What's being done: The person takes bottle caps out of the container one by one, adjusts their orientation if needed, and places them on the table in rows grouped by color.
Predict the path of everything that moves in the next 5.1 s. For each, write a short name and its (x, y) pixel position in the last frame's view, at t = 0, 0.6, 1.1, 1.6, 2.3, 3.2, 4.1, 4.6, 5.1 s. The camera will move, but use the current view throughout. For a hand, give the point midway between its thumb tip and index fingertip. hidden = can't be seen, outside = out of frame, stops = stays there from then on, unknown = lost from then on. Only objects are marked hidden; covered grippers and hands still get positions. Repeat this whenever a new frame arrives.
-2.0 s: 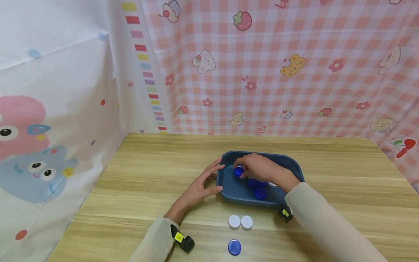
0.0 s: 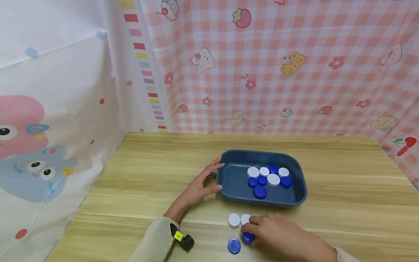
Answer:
small blue bottle cap: (249, 237) (250, 248) stops
right hand: (243, 235) (243, 245) (242, 245) (242, 245) (250, 197) (253, 190) (253, 190) (254, 191) (257, 185)

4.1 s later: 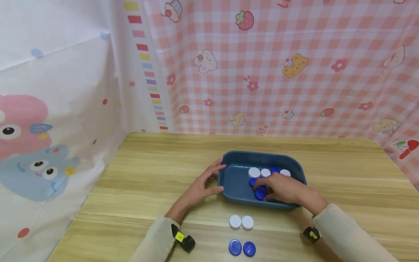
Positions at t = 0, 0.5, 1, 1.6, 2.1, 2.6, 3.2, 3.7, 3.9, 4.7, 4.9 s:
large blue bottle cap: (261, 193) (261, 193) (265, 186) (268, 207) (266, 236) (267, 246) (266, 248) stops
right hand: (255, 192) (255, 192) (259, 187) (261, 209) (258, 236) (258, 245) (256, 246) (257, 246) (258, 241) (255, 186) (252, 182)

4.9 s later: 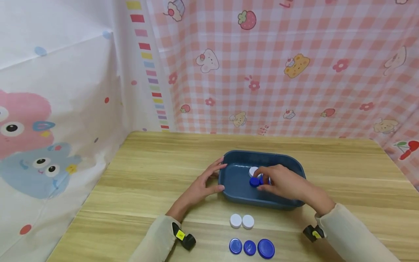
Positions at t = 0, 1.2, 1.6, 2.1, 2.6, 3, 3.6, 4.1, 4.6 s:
small blue bottle cap: (254, 182) (253, 183) (253, 182) (253, 183) (254, 183) (265, 196) (279, 230) (280, 242) (281, 247)
right hand: (253, 181) (248, 181) (248, 182) (248, 183) (249, 182) (259, 197) (271, 230) (272, 243) (271, 248)

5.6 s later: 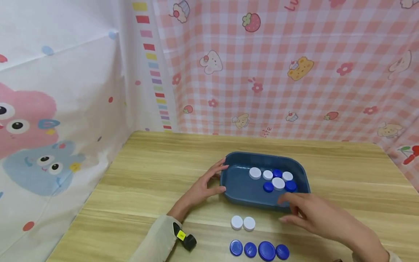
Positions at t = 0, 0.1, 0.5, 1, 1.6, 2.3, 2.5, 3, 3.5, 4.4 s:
large white bottle cap: (255, 173) (255, 173) (255, 173) (255, 173) (255, 173) (253, 177) (254, 177) (262, 182) (269, 204) (267, 226)
right hand: (274, 210) (272, 202) (260, 181) (254, 173) (251, 172) (248, 175) (248, 175) (256, 182) (262, 204) (261, 224)

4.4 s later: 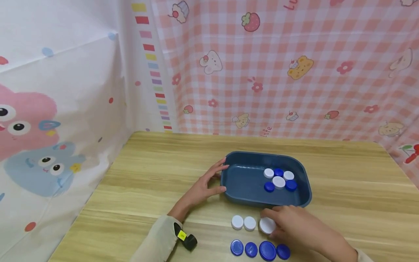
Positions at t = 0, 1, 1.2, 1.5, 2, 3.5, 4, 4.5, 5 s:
small blue bottle cap: (269, 187) (269, 187) (269, 187) (269, 187) (269, 187) (268, 186) (269, 186) (283, 186) (292, 217)
right hand: (261, 224) (258, 224) (257, 223) (257, 224) (266, 204) (262, 185) (263, 184) (275, 186) (283, 217)

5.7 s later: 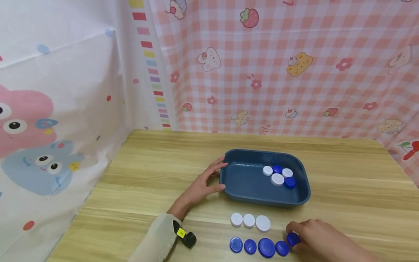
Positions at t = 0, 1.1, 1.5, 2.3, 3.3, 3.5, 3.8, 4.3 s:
small blue bottle cap: (293, 239) (296, 248) stops
right hand: (285, 241) (285, 248) (285, 249) (284, 203) (272, 176) (272, 176) (272, 174) (266, 178)

